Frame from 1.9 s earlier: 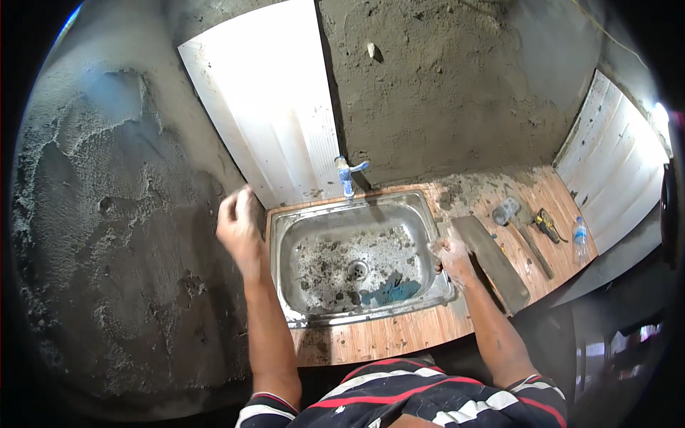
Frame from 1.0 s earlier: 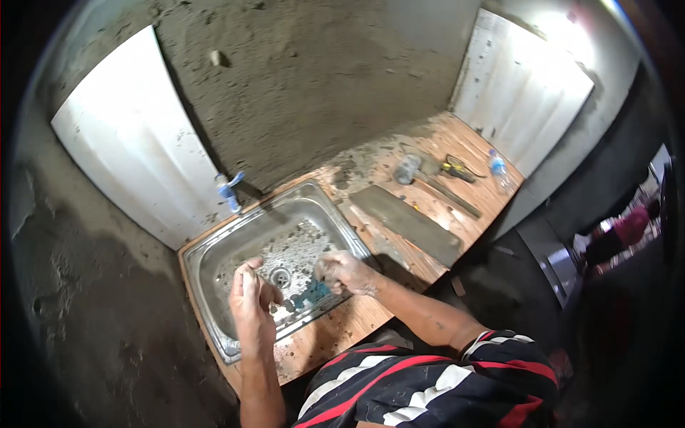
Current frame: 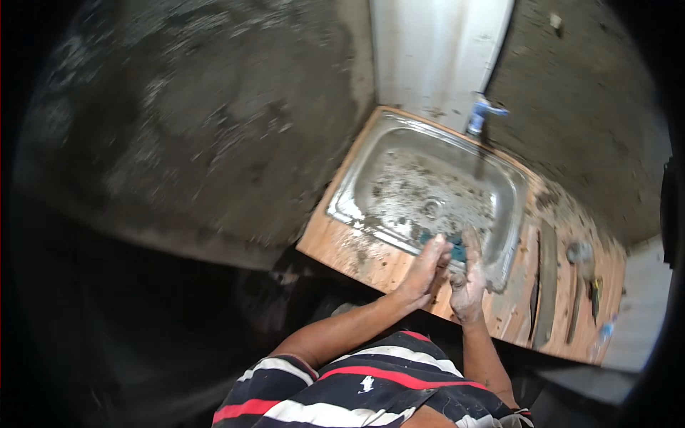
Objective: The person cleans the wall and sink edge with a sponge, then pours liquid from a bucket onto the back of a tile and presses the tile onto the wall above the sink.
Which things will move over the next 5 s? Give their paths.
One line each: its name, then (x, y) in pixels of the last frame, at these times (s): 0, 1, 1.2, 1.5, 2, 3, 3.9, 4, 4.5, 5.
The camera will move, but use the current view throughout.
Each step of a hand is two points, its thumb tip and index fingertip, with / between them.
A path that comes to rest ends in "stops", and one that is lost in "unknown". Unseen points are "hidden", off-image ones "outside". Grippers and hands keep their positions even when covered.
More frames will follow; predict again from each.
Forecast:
silver spirit level: hidden hidden (264, 279) (264, 279) (264, 279) (328, 339) (367, 347) (364, 318) (308, 29) (330, 31)
left hand: (441, 242)/(453, 243) (342, 360)/(331, 351) (340, 386)/(330, 379) (307, 354)/(301, 349) (292, 313)/(292, 314) (340, 358)/(341, 352) (434, 392)/(438, 372) (444, 383)/(448, 366) (411, 48)/(399, 34) (386, 38)/(373, 27)
right hand: (453, 265)/(461, 237) (432, 272)/(430, 274) (421, 279)/(419, 283) (380, 345)/(381, 344) (452, 352)/(458, 350) (330, 341)/(342, 339) (444, 396)/(434, 376) (453, 392)/(445, 364) (540, 382)/(543, 347) (557, 358)/(554, 336)

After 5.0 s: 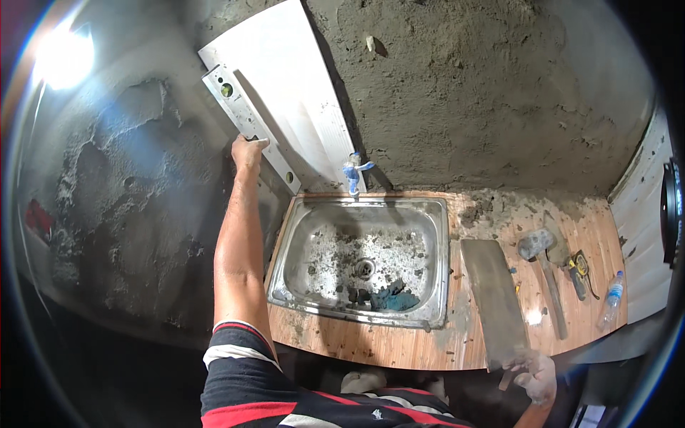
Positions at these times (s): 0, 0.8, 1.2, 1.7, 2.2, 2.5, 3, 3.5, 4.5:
silver spirit level: (254, 129) (236, 134) (234, 135) (231, 136) (232, 137) (234, 136) (239, 141) (269, 127) (266, 128)
right hand: (517, 381)/(516, 354) (543, 340)/(535, 326) (544, 338)/(538, 322) unknown

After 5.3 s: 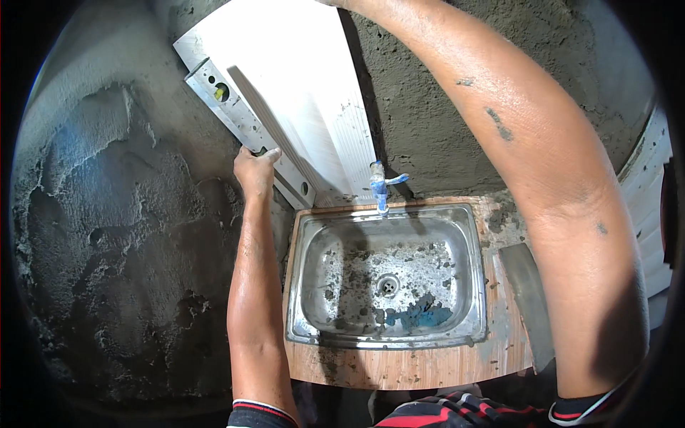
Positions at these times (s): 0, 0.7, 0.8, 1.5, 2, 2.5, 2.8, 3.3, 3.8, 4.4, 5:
silver spirit level: (253, 136) (263, 128) (261, 127) (267, 239) (343, 374) outside outside outside (278, 409) (273, 405) (277, 412)
left hand: (276, 150)/(263, 141) (281, 144)/(264, 139) (280, 143)/(260, 138) (277, 245)/(266, 223) (351, 404)/(346, 388) outside outside (292, 424)/(295, 426) (288, 410)/(278, 411) (310, 411)/(303, 412) outside
right hand: outside (353, 136)/(353, 119) (349, 133)/(350, 116) (305, 109)/(302, 88) (331, 127)/(334, 107) (357, 242)/(351, 233) (371, 379)/(358, 361) (407, 427)/(411, 421) (453, 410)/(451, 399) (451, 423)/(449, 417) (444, 426)/(444, 418)

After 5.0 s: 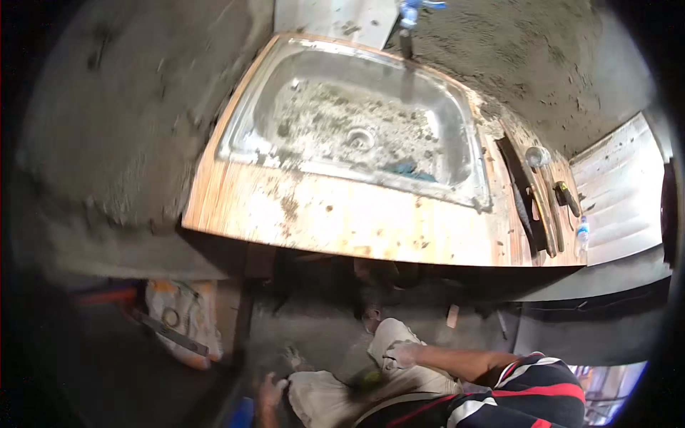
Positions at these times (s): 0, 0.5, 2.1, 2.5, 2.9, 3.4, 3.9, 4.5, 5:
large white ribbed tile: (332, 16) (332, 16) outside outside outside outside outside outside outside
left hand: (286, 382)/(272, 374) (379, 381)/(365, 354) unknown
right hand: (391, 366)/(387, 356) (406, 355)/(396, 346) outside outside outside outside outside outside outside

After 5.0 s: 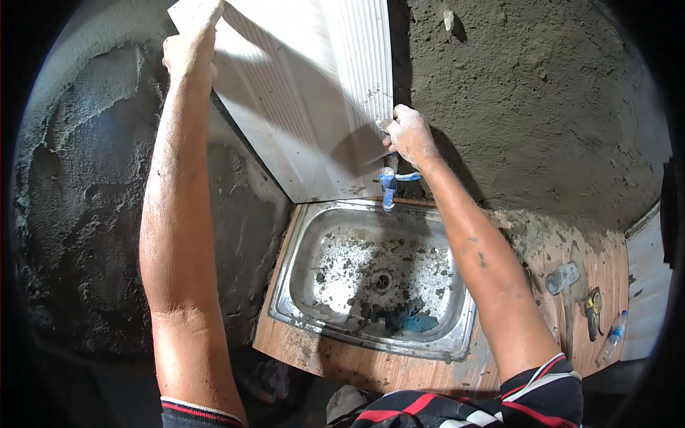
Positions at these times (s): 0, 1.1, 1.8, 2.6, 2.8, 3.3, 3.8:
large white ribbed tile: (300, 91) (253, 125) (215, 158) (411, 329) outside hidden hidden
left hand: (216, 8)/(185, 31) (143, 62)/(112, 90) (80, 149)/(65, 123) (79, 131)/(88, 106) (65, 127)/(86, 100) unknown
right hand: (382, 121)/(392, 128) (358, 135)/(362, 137) (355, 188)/(363, 192) (504, 341)/(509, 329) (564, 405)/(577, 386) unknown

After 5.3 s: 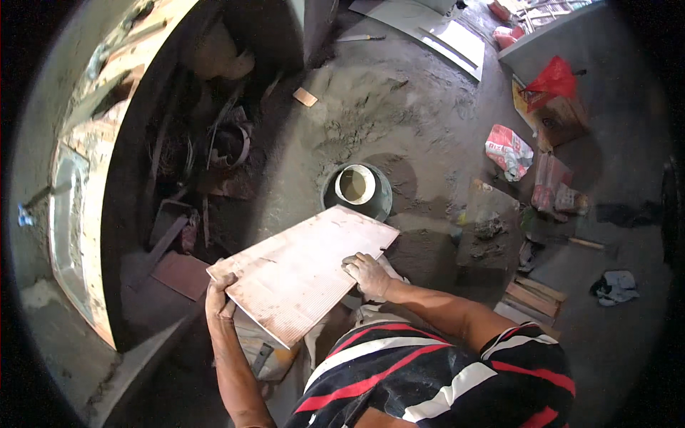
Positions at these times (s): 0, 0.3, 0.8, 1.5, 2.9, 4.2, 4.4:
large white ribbed tile: (302, 270) (301, 278) (313, 277) (312, 264) (321, 250) (317, 254) (317, 254)
small white bucket: (355, 184) (355, 184) (355, 184) (355, 184) (332, 226) (319, 243) (317, 243)
left hand: (233, 279)/(231, 262) (242, 316)/(228, 292) (273, 342)/(263, 332) (270, 327)/(267, 327) (266, 296)/(269, 298) (282, 302)/(275, 299) (279, 299)/(271, 294)
right hand: (355, 278)/(346, 269) (352, 285)/(342, 278) (361, 285)/(348, 279) (366, 195)/(368, 193) (399, 196)/(395, 183) (374, 193)/(371, 177) (370, 193)/(368, 177)

